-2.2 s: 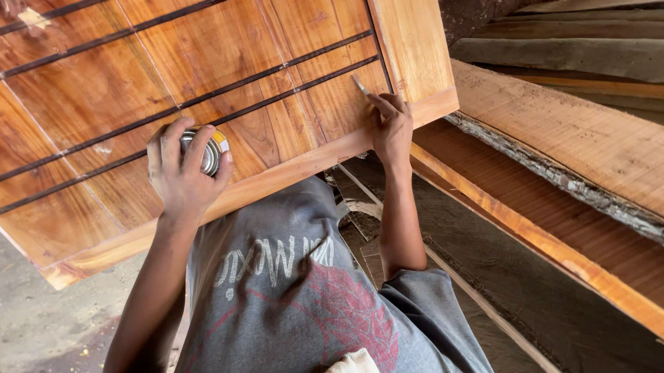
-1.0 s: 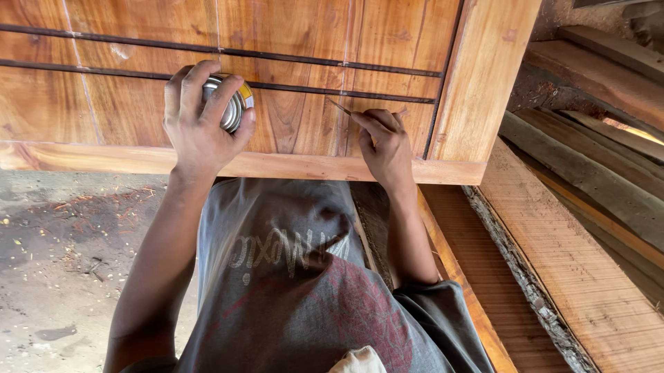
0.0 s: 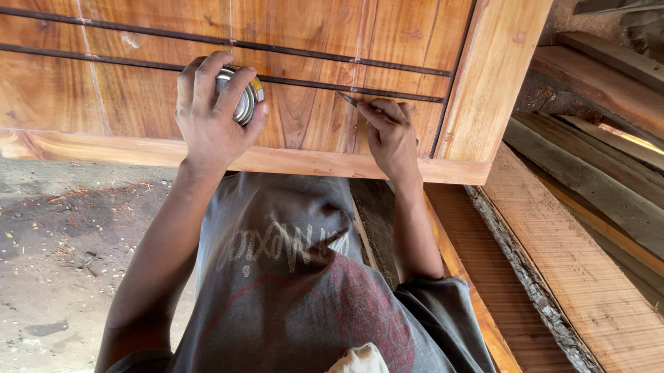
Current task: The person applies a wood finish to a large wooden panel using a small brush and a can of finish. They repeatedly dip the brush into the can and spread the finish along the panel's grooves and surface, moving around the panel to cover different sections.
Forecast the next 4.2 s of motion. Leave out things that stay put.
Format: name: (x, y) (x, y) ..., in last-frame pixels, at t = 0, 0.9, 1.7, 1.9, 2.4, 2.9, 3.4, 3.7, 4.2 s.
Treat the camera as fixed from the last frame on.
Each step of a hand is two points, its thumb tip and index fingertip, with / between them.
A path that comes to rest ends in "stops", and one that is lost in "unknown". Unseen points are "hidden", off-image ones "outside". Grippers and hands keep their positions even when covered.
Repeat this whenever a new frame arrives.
small metal can with yellow label: (239, 95) (238, 95) (234, 96) (236, 98) (233, 101) (231, 99) (172, 132) (79, 140) (7, 103)
small thin dark-handled applicator tool: (356, 104) (355, 112) (334, 127) (340, 124) (342, 134) (335, 83) (272, 75) (227, 76) (122, 32)
left hand: (261, 101)/(251, 74) (261, 101)/(249, 75) (262, 101)/(247, 74) (261, 105)/(248, 78) (261, 106)/(245, 78) (260, 116)/(230, 63) (206, 149)/(152, 102) (120, 154)/(50, 109) (58, 120)/outside
right hand: (373, 120)/(362, 103) (366, 120)/(350, 115) (349, 133)/(335, 123) (352, 135)/(339, 127) (360, 145)/(346, 133) (352, 100)/(346, 84) (287, 96)/(280, 74) (229, 90)/(227, 75) (129, 51)/(134, 37)

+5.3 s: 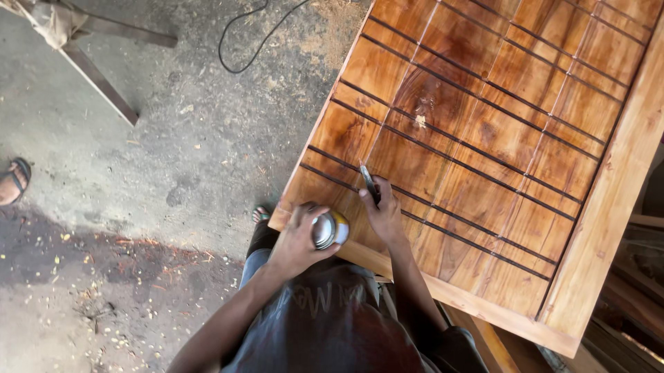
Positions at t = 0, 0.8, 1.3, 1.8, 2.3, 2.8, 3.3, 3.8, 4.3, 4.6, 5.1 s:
small metal can with yellow label: (328, 229) (81, 145) (98, 91) outside outside outside (393, 11) (395, 14) (393, 13) (395, 13) (399, 10)
small thin dark-handled applicator tool: (369, 183) (208, 127) (226, 60) outside (376, 60) (378, 92) (380, 91) (377, 88) (373, 88) (377, 87) (381, 83)
left hand: (337, 246)/(327, 205) (99, 162)/(72, 121) (106, 108)/(91, 66) outside outside outside (379, 25)/(406, 15) (381, 29)/(406, 18) (380, 27)/(405, 18) (381, 28)/(406, 19) (386, 24)/(412, 16)
right hand: (362, 188)/(374, 177) (198, 135)/(216, 114) (214, 70)/(238, 57) outside (364, 56)/(381, 64) (369, 95)/(379, 92) (374, 95)/(384, 93) (368, 91)/(378, 91) (362, 86)/(374, 88) (365, 85)/(376, 86) (371, 84)/(379, 85)

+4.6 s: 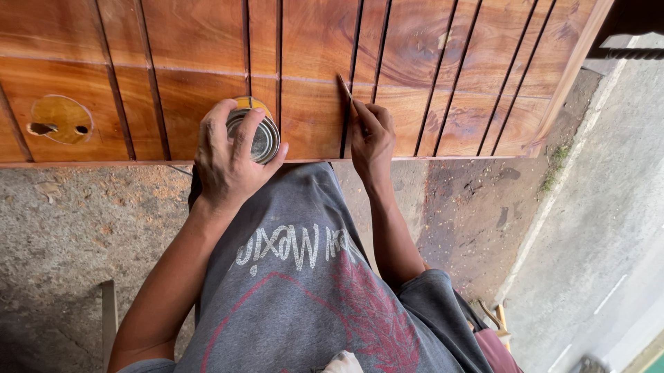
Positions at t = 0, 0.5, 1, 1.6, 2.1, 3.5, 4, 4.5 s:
small metal can with yellow label: (252, 132) (245, 128) (219, 109) (221, 47) (133, 44) outside outside outside
small thin dark-handled applicator tool: (350, 98) (345, 95) (315, 48) outside outside outside outside outside
left hand: (283, 143)/(258, 111) (274, 138)/(249, 103) (252, 117)/(218, 78) (264, 55)/(210, 5) (180, 68)/outside outside outside outside
right hand: (354, 122)/(352, 102) (356, 116)/(352, 100) (324, 70)/(326, 49) (300, 4)/outside outside outside outside outside

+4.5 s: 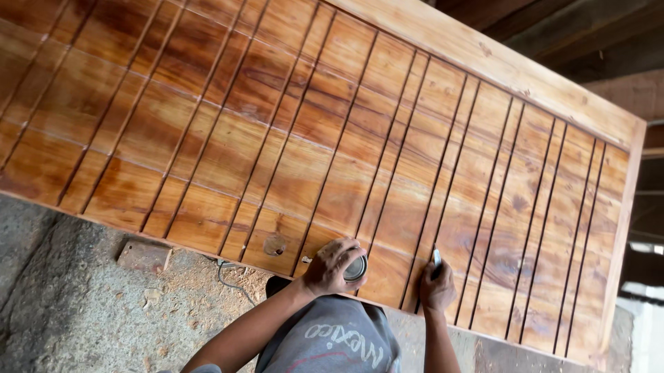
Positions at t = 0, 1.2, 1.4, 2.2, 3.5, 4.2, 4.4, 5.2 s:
small metal can with yellow label: (352, 265) (375, 278) (374, 280) (368, 280) (368, 283) (407, 281) (411, 290) (434, 316)
small thin dark-handled applicator tool: (436, 262) (444, 284) (444, 286) (441, 288) (441, 289) (484, 251) (511, 233) (500, 191)
left hand: (365, 277)/(362, 251) (385, 290)/(385, 263) (384, 291)/(384, 264) (380, 301)/(383, 273) (380, 299)/(383, 276) (417, 294)/(417, 266) (422, 298)/(414, 268) (443, 327)/(436, 305)
right hand: (431, 264)/(440, 262) (441, 286)/(449, 283) (440, 286)/(448, 284) (438, 291)/(447, 288) (437, 292)/(445, 290) (486, 265)/(490, 253) (514, 240)/(514, 231) (500, 201)/(500, 200)

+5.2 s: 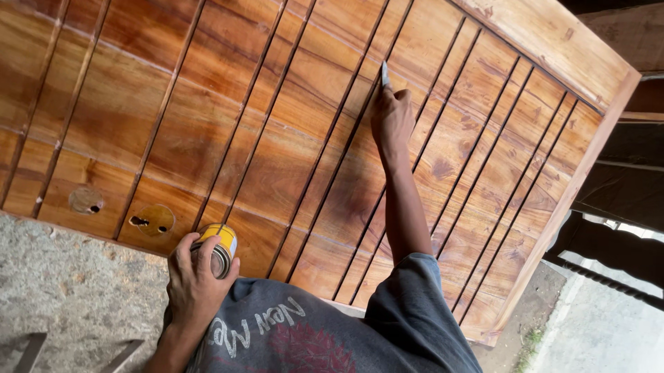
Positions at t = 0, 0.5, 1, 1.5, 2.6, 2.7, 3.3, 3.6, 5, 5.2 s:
small metal can with yellow label: (215, 250) (219, 253) (221, 254) (223, 257) (222, 255) (220, 255) (215, 264) (215, 272) (251, 351) outside
small thin dark-handled applicator tool: (385, 77) (413, 85) (417, 90) (393, 81) (394, 72) (391, 69) (334, 128) (308, 162) outside outside
left hand: (235, 261)/(213, 238) (239, 262)/(220, 241) (241, 264)/(224, 243) (243, 266)/(226, 245) (244, 264)/(224, 243) (242, 263)/(223, 243) (238, 273)/(214, 250) (238, 280)/(204, 260) (224, 357)/(269, 340) outside
right hand: (381, 92)/(385, 92) (425, 94)/(416, 91) (439, 93)/(422, 98) (412, 87)/(397, 86) (410, 73)/(402, 81) (411, 74)/(403, 82) (346, 139)/(342, 130) (319, 173)/(316, 164) outside outside

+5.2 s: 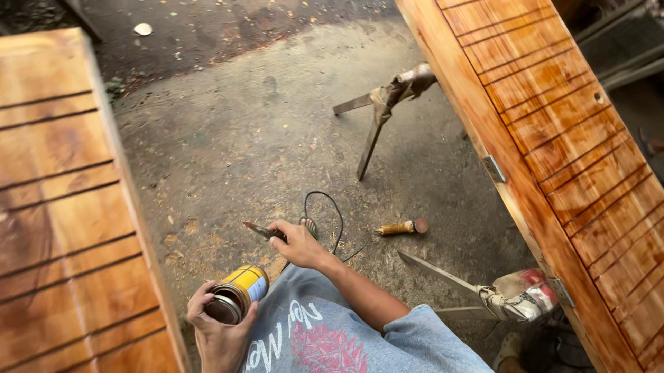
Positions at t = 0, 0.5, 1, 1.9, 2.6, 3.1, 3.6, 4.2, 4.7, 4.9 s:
small metal can with yellow label: (237, 294) (305, 223) (312, 202) (58, 275) (103, 288) (135, 265) (148, 281) (134, 274) (136, 275) (137, 280)
small thin dark-handled applicator tool: (266, 232) (336, 198) (338, 214) (202, 165) (6, 197) outside outside outside (8, 246) (47, 247)
left hand: (255, 304)/(208, 295) (323, 238)/(292, 208) (328, 219)/(308, 184) (111, 267)/(18, 282) (109, 253)/(74, 311) (127, 241)/(132, 295) (135, 256)/(145, 307) (124, 249)/(135, 302) (124, 249)/(138, 303) (125, 255)/(144, 307)
right hand: (273, 241)/(270, 230) (332, 194)/(329, 194) (333, 201)/(329, 201) (209, 175)/(207, 172) (37, 205)/(28, 217) outside outside outside (30, 236)/(16, 252) (54, 232)/(42, 246)

